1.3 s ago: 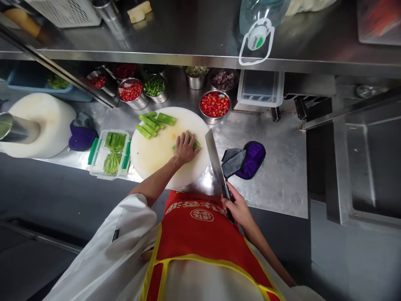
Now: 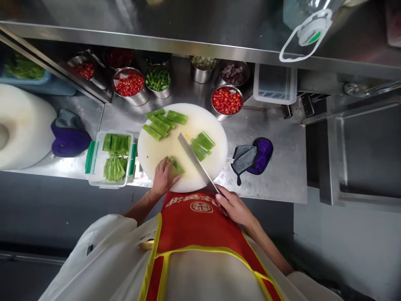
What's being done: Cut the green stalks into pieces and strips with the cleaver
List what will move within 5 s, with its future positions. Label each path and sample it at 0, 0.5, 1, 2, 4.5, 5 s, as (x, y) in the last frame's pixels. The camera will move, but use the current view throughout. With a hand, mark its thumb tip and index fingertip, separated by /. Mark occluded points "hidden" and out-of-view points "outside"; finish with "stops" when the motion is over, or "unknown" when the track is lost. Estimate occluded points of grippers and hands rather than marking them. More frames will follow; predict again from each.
steel cleaver with dark handle: (196, 162) (188, 174) (184, 174) (183, 169) hidden (186, 173)
left hand: (180, 175)/(174, 163) (178, 171)/(180, 168) stops
right hand: (217, 196)/(211, 186) (206, 200)/(200, 192) (204, 203)/(198, 194) (202, 199)/(197, 192) unknown

